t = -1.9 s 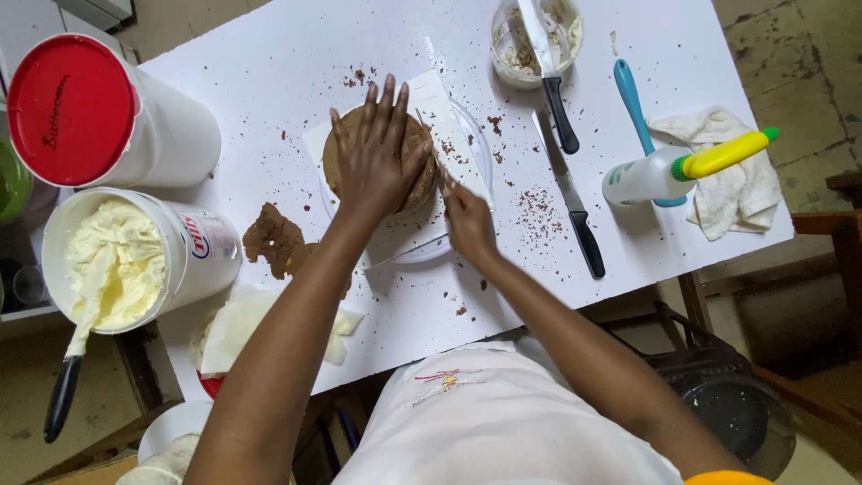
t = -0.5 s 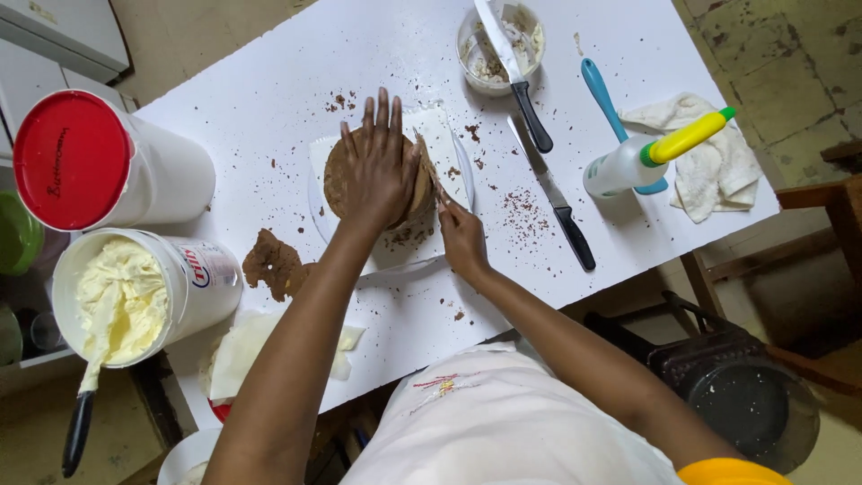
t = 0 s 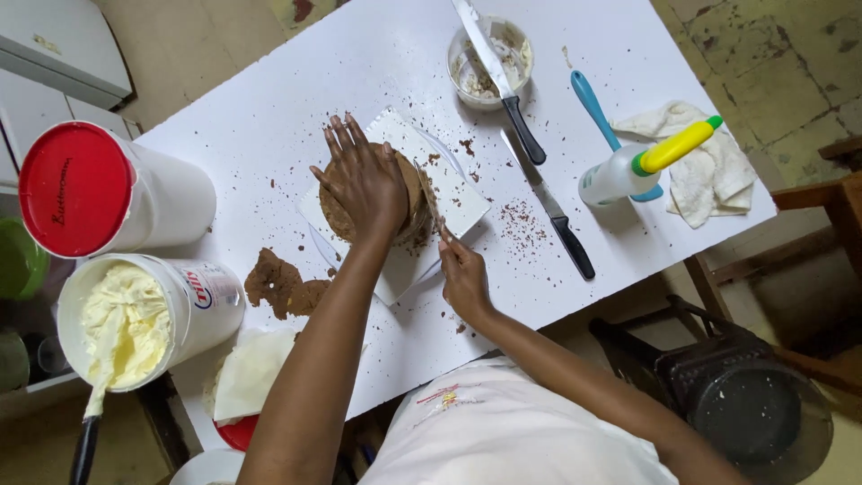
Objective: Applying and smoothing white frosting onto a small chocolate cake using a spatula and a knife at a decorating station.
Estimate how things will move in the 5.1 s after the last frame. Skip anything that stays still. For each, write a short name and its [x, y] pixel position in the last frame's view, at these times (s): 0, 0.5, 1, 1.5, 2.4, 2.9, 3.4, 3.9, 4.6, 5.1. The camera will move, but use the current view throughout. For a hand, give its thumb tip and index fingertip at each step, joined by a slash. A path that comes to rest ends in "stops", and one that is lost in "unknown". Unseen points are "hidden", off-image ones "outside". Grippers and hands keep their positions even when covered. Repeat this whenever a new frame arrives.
round chocolate cake: [373, 197] [372, 192] [372, 194] [366, 185] [369, 179] [357, 185] [355, 191] [361, 195] stops
square white cake board: [392, 206] [394, 202] [393, 206] [383, 199] [383, 191] [375, 201] [371, 196] [376, 204] stops
small metal hand grater: [430, 197] [422, 168] [417, 164] [422, 170] [427, 190] [423, 187] [423, 216] [400, 155] [414, 184] [396, 164]
left hand: [385, 145]/[349, 119] [379, 140]/[340, 119] [415, 156]/[389, 115] [405, 143]/[370, 108] [391, 129]/[334, 113] [404, 174]/[389, 122] [353, 164]/[302, 145] [368, 236]/[385, 183] [373, 226]/[375, 168] [376, 254]/[398, 190]
right hand: [443, 247]/[439, 232] [433, 221]/[432, 202] [434, 208]/[433, 192] [434, 204]/[433, 190] [432, 212]/[435, 191] [432, 215]/[430, 200] [431, 251]/[431, 236] [425, 190]/[416, 194] [433, 233]/[431, 221] [424, 190]/[412, 182]

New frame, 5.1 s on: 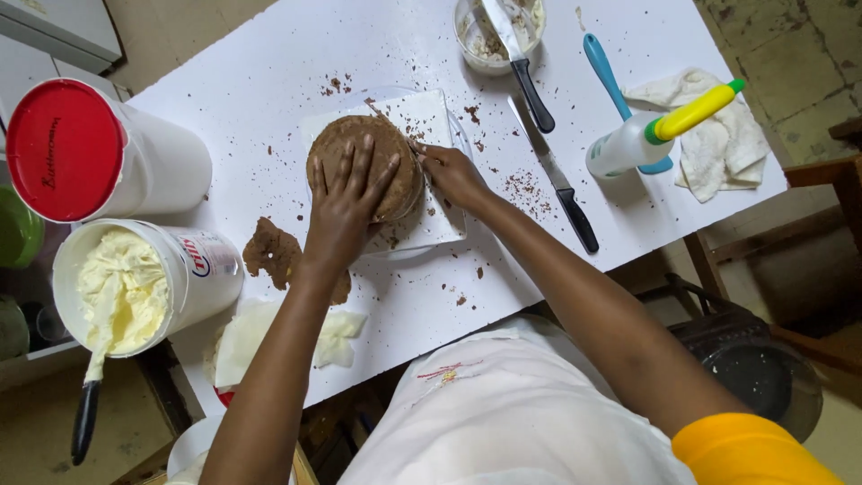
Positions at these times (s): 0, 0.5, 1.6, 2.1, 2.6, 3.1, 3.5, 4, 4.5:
round chocolate cake: [362, 168] [371, 165] [373, 163] [375, 153] [374, 153] [371, 150] [368, 157] stops
small metal hand grater: [397, 132] [429, 173] [412, 121] [423, 120] [419, 124] [436, 175] [443, 181] [428, 91] [512, 48]
left hand: [376, 225]/[399, 157] [409, 205]/[391, 132] [383, 213]/[402, 140] [420, 200]/[388, 115] [417, 127]/[390, 72] [401, 109]/[358, 69] [308, 139]/[260, 129] [302, 183]/[281, 156] [334, 236]/[305, 216]
right hand: [426, 160]/[413, 152] [442, 215]/[442, 200] [438, 171]/[431, 153] [439, 180]/[436, 159] [443, 166]/[439, 149] [438, 217]/[443, 196] [467, 227]/[461, 211] [474, 114]/[466, 113] [546, 84]/[531, 97]

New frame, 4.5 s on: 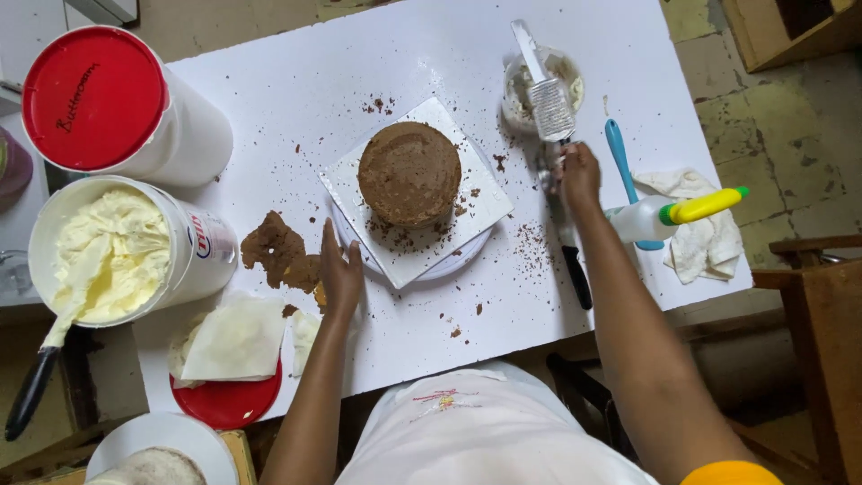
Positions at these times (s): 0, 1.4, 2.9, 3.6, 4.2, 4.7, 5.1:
small metal hand grater: [551, 109] [478, 211] [445, 293] [557, 166] [528, 105] [537, 149] [545, 120]
small clear plastic frosting tub: [543, 90] [543, 90] [543, 90] [543, 90] [523, 97] stops
left hand: [353, 241]/[326, 215] [409, 277]/[383, 270] [417, 286]/[437, 284] [491, 157]/[507, 159] [476, 98]/[477, 100] [494, 89]/[485, 83] [486, 97]/[482, 99]
right hand: [574, 146]/[558, 154] [512, 243]/[510, 257] [487, 307]/[495, 320] [580, 211]/[560, 219] [545, 171]/[541, 163] [565, 204]/[556, 184] [572, 169]/[555, 162]

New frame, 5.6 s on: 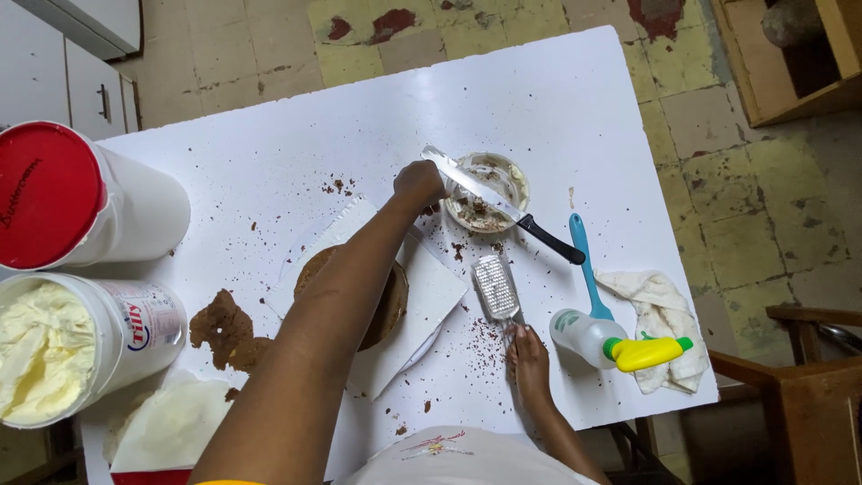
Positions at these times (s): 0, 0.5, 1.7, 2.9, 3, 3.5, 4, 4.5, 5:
small metal hand grater: [496, 287] [543, 286] hidden [527, 287] stops
black-handled palette knife: [505, 207] [505, 207] [539, 181] [439, 449] [457, 419] [437, 454] outside [494, 431] [443, 480]
small clear plastic frosting tub: [485, 193] [488, 190] [488, 190] [405, 271] [413, 273] [415, 287] [408, 279] [410, 270] [380, 276]
left hand: [448, 196]/[437, 198] [382, 295]/[388, 293] [395, 423]/[402, 407] [283, 366]/[279, 301] [279, 377]/[285, 302] [262, 376]/[281, 312] [272, 435]/[287, 340] [281, 387]/[284, 306] [223, 453]/[240, 352]
right hand: [520, 328]/[510, 342] [548, 339]/[543, 324] [514, 207]/[546, 210] [479, 484]/[462, 431] [493, 468]/[483, 411] outside/[451, 439] outside/[459, 453] [544, 479]/[496, 408] outside/[450, 455]

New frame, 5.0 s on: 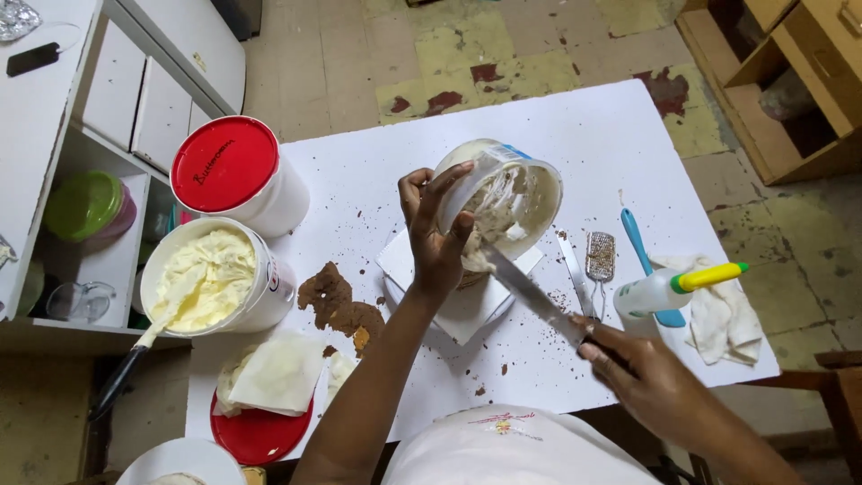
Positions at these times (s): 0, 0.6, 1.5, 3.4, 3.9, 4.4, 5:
round chocolate cake: [467, 265] [467, 265] [467, 265] [467, 265] [452, 247] [430, 246] [452, 248]
square white cake board: [461, 272] [461, 272] [461, 272] [461, 272] [453, 254] [435, 254] [456, 255]
round white turntable: [457, 275] [457, 275] [457, 275] [457, 275] [453, 262] [436, 258] [455, 259]
black-handled palette knife: [568, 327] [611, 274] [565, 316] hidden [418, 229] [427, 231] [437, 232]
small clear plastic frosting tub: [498, 205] [439, 171] [512, 200] [559, 174] stops
left hand: [465, 214]/[465, 172] [377, 171]/[375, 146] [486, 215]/[471, 175] [471, 265]/[461, 246] [511, 249]/[507, 230] [495, 236]/[474, 202] [533, 245]/[528, 235]
right hand: [585, 355]/[568, 320] [654, 313]/[647, 294] [592, 336]/[574, 319] unknown

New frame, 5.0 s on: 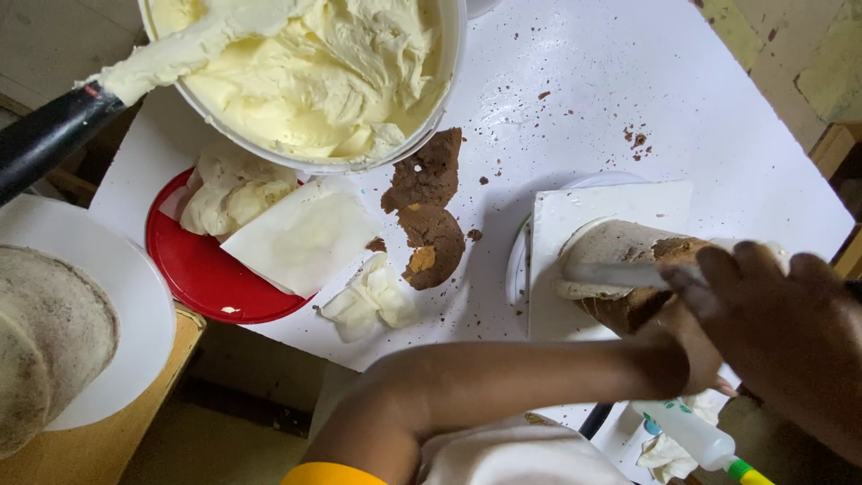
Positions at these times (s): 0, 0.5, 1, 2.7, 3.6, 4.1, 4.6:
round chocolate cake: [636, 278] [637, 279] [632, 285] [663, 309] stops
square white cake board: [609, 267] [605, 264] [598, 275] stops
round white turntable: [595, 260] [589, 258] [585, 261] [578, 266] stops
black-handled palette knife: [673, 276] [687, 271] [693, 272] [859, 391] outside outside outside
small clear plastic frosting tub: [747, 262] [747, 262] [747, 262] [747, 262] [848, 335] outside outside
left hand: [740, 388]/[725, 352] [696, 389]/[715, 329] [731, 400]/[732, 321] [783, 404]/[792, 372] outside outside outside
right hand: [728, 303]/[680, 256] [708, 283]/[707, 269] [727, 286]/[709, 250] outside outside outside outside

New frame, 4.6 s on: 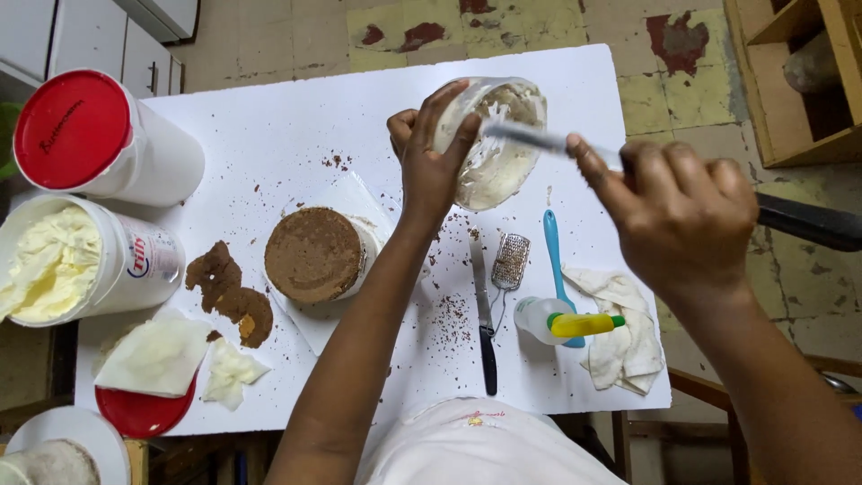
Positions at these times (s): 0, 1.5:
black-handled palette knife: [626, 163] [569, 223]
small clear plastic frosting tub: [488, 141] [471, 117]
left hand: [475, 118]/[458, 86] [442, 155]/[423, 89]
right hand: [605, 152]/[579, 128] [588, 250]/[573, 209]

